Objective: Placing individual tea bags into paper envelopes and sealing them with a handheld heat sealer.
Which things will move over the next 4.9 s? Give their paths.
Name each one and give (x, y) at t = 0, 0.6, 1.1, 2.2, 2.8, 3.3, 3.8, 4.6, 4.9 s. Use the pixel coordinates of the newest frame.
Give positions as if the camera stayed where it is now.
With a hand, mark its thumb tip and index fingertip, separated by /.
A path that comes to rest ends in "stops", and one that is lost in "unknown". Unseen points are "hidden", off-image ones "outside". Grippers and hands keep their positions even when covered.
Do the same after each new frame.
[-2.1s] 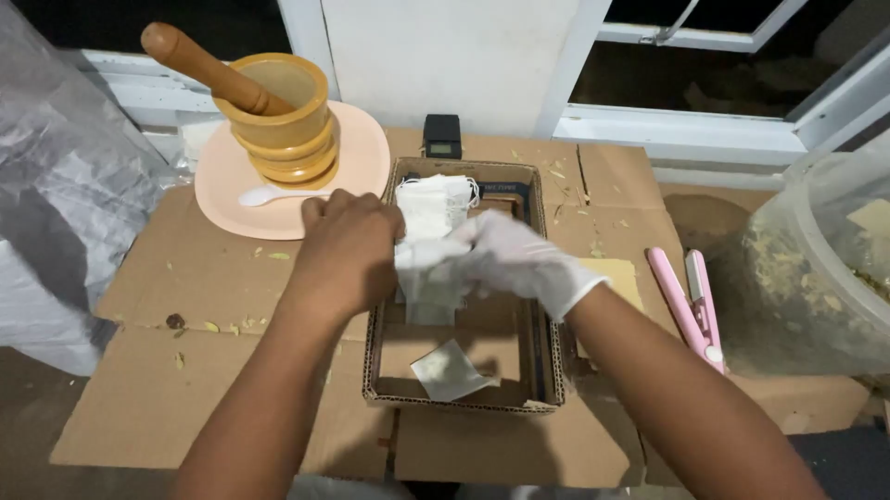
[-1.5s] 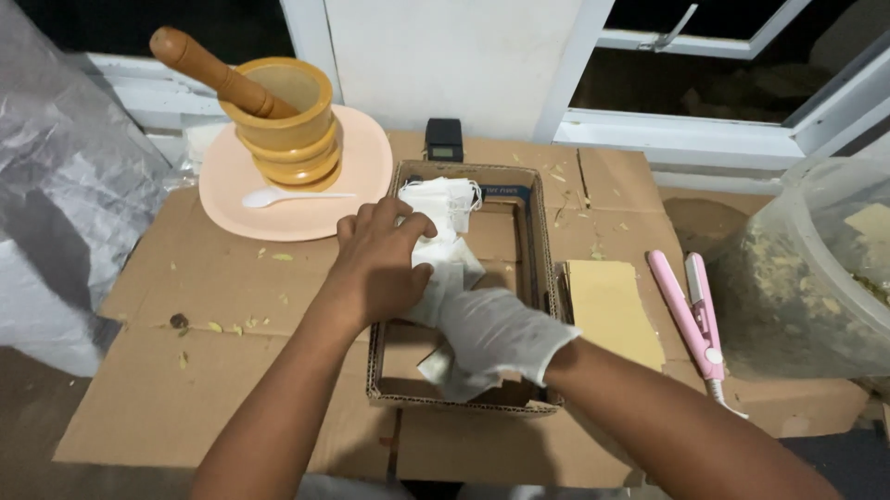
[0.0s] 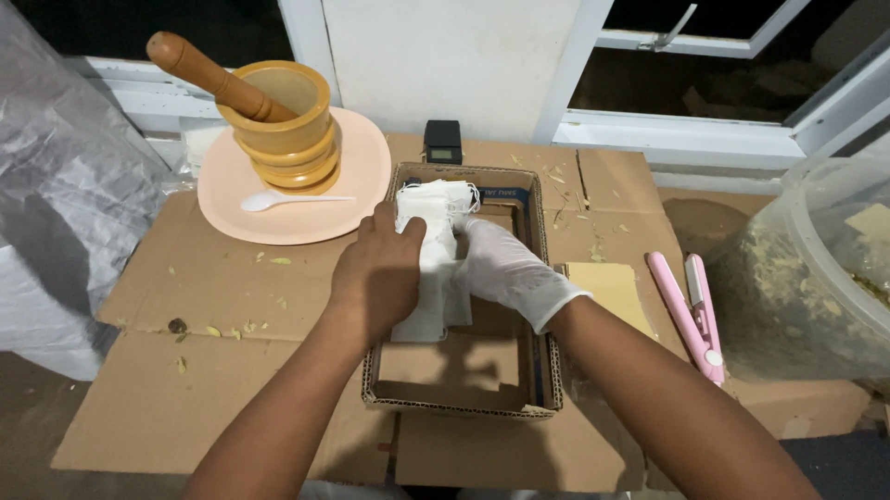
left hand: (399, 267)/(407, 244) (433, 288)/(422, 230) (430, 219)/(434, 168) (433, 294)/(424, 202) (419, 302)/(411, 212) (439, 287)/(423, 205) (489, 273)/(450, 214) (512, 282)/(465, 218) (511, 282)/(465, 219)
right hand: (442, 278)/(437, 238) (472, 230)/(462, 202) (471, 210)/(459, 200) (467, 258)/(449, 259) (462, 269)/(453, 272) (454, 251)/(442, 246) (470, 254)/(472, 205) (460, 260)/(472, 200) (461, 259)/(473, 201)

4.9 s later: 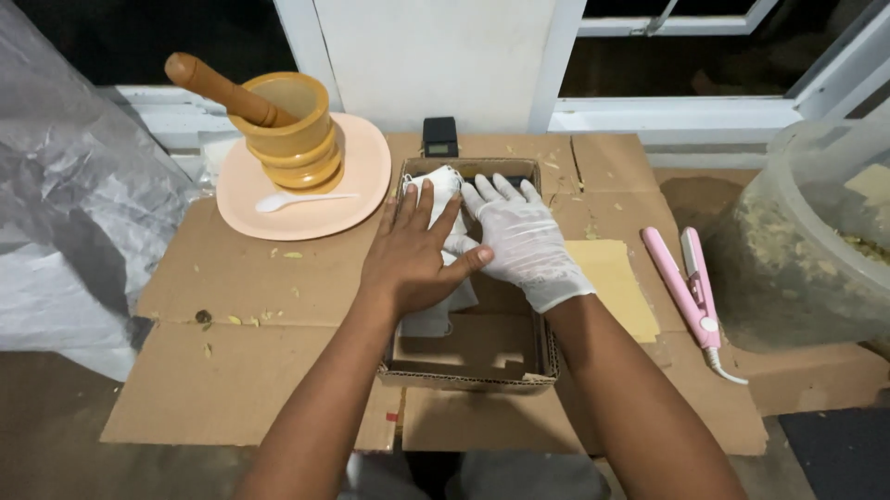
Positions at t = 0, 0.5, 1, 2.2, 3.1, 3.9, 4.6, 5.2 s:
white filled tea bag: (426, 319) (426, 319) (426, 319) (426, 319) (426, 319) (426, 319) (426, 319) (440, 298)
left hand: (498, 252)/(457, 200) (498, 251)/(456, 200) (498, 252)/(456, 201) (530, 257)/(507, 199) (600, 271)/(605, 225) (647, 257)/(656, 242) (409, 273)/(415, 257) (432, 293)/(415, 206)
right hand: (457, 240)/(467, 186) (458, 240)/(466, 186) (458, 243)/(466, 188) (499, 220)/(491, 202) (620, 262)/(621, 236) (671, 248)/(669, 239) (456, 269)/(452, 246) (439, 248)/(434, 238)

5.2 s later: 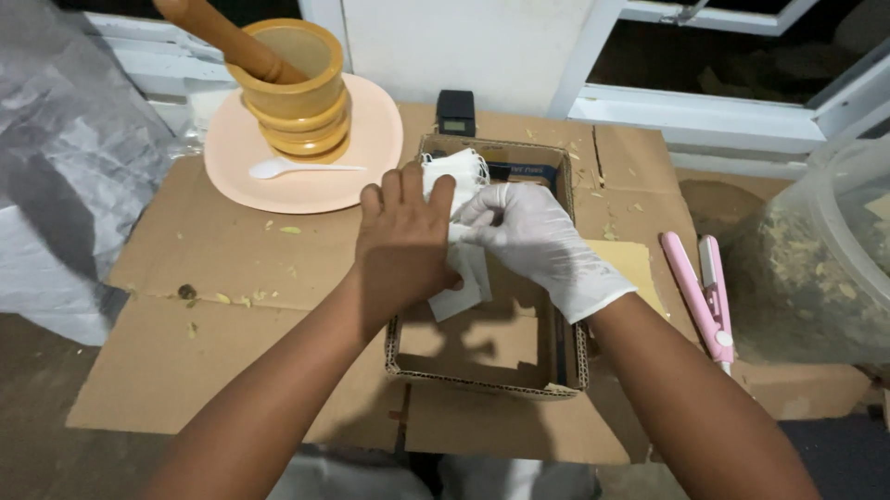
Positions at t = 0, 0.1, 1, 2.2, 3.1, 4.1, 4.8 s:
white tea bag with string: (466, 233) (470, 233) (526, 232) (536, 216) (530, 219) (529, 225) (523, 227)
white filled tea bag: (453, 289) (459, 296) (475, 301) (475, 301) (475, 301) (475, 301) (479, 284)
stack of white tea bags: (455, 187) (456, 183) (457, 177) hidden (462, 175) (469, 174) (458, 191)
left hand: (449, 285)/(443, 190) (446, 283)/(440, 194) (486, 273)/(478, 190) (490, 220)/(483, 180) (484, 251)/(480, 217) (478, 236)/(476, 177) (462, 331)/(480, 245)
right hand: (463, 238)/(458, 227) (463, 237)/(458, 224) (522, 227)/(517, 213) (546, 208)/(529, 198) (544, 207)/(527, 199) (551, 210)/(534, 202) (543, 212)/(527, 207)

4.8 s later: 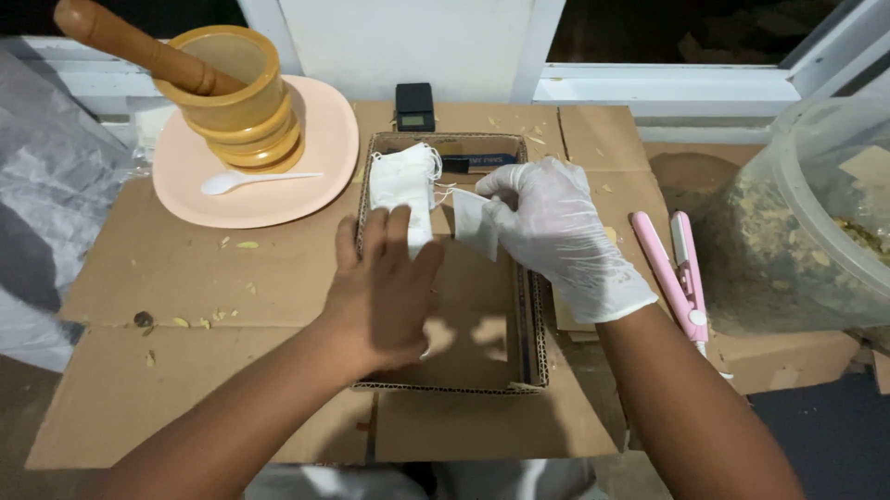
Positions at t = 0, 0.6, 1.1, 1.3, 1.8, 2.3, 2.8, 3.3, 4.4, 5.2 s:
white tea bag with string: (474, 222) (471, 224) (469, 230) (473, 222) (474, 220) (479, 222) (485, 239) (478, 250) (471, 184) (468, 173)
white filled tea bag: (414, 289) (421, 275) (434, 272) (429, 275) (417, 280) (407, 285) stops
stack of white tea bags: (403, 192) (406, 184) (407, 183) (404, 179) (405, 174) (408, 174) (419, 218) stops
left hand: (424, 334)/(433, 244) (415, 246)/(423, 207) (424, 289)/(434, 218) (449, 274)/(456, 253) (441, 252)/(440, 234) (443, 256)/(446, 205) (477, 239)/(479, 204) (452, 250)/(466, 229) (447, 176)/(454, 152) (453, 171)/(455, 172)
right hand: (493, 205)/(477, 201) (486, 205)/(471, 203) (487, 217)/(472, 209) (487, 207)/(475, 200) (492, 205)/(479, 196) (503, 211)/(482, 201) (499, 234)/(480, 207) (492, 240)/(468, 222) (497, 189)/(487, 159) (481, 171)/(479, 159)

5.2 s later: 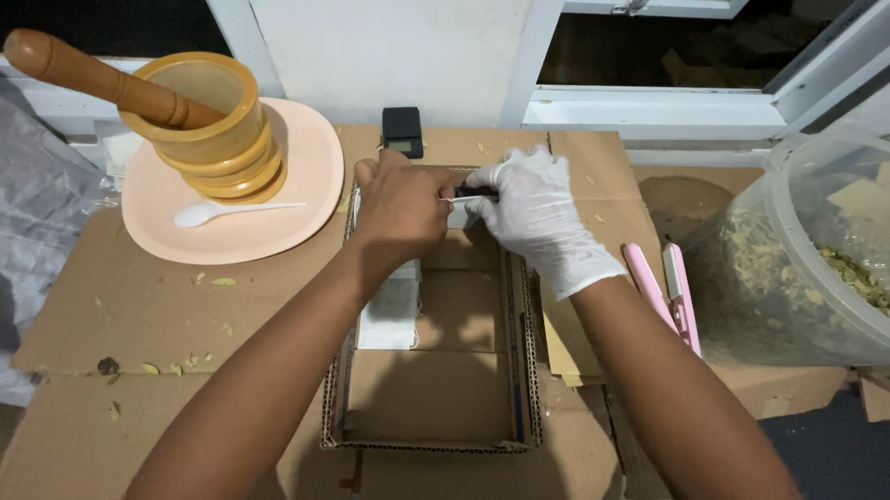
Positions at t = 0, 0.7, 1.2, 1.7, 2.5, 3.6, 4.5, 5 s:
pink handheld heat sealer: (665, 294) (665, 294) (665, 294) (665, 294) (665, 294) (669, 308) (684, 228) (488, 167)
left hand: (445, 206)/(446, 207) (435, 201)/(436, 191) (436, 189)/(431, 199) (434, 188)/(431, 199) (437, 189)/(427, 186) (772, 310)/(703, 238) (661, 237)/(706, 192) (437, 192)/(435, 148)
right hand: (474, 206)/(471, 193) (465, 221)/(472, 209) (468, 210)/(472, 199) (472, 203)/(473, 192) (476, 196)/(475, 190) (703, 282)/(696, 279) (683, 282)/(716, 225) (496, 209)/(508, 149)

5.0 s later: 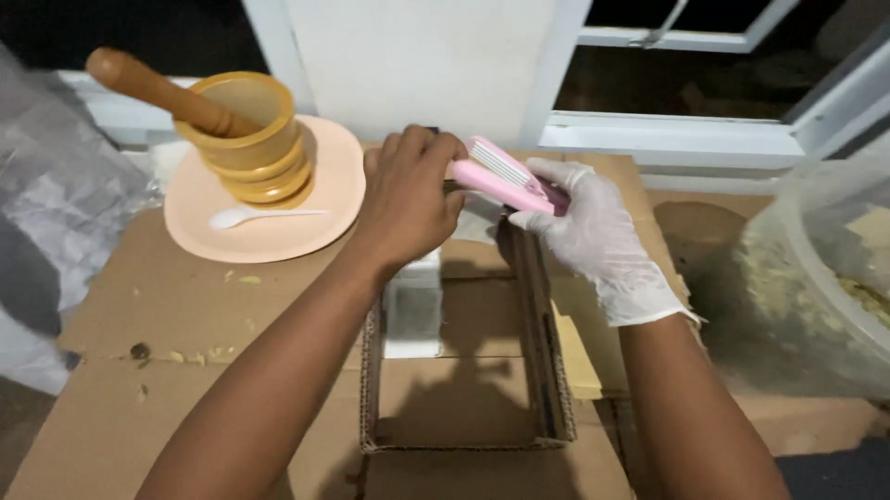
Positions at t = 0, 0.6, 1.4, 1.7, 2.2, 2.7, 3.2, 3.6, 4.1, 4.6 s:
pink handheld heat sealer: (509, 181) (524, 181) (514, 204) (508, 214) (510, 216) (510, 213) (506, 217) (509, 214) (499, 218) (498, 221)
white tea bag with string: (477, 218) (477, 218) (479, 240) (455, 243) (463, 232) (469, 233) (466, 237) stops
left hand: (460, 202)/(460, 161) (465, 189)/(469, 190) (462, 230)/(442, 207) (457, 228)/(432, 208) (446, 213)/(419, 198) (448, 222)/(419, 204) (446, 218)/(415, 204) (448, 228)/(426, 202) (445, 229)/(427, 206) (445, 229)/(425, 210)
right hand: (516, 220)/(529, 165) (518, 211)/(534, 168) (527, 232)/(526, 181) (519, 240)/(514, 191) (520, 241)/(515, 195) (517, 235)/(516, 195) (514, 234)/(510, 192) (518, 234)/(514, 193) (510, 238)/(503, 195) (511, 244)/(502, 200)

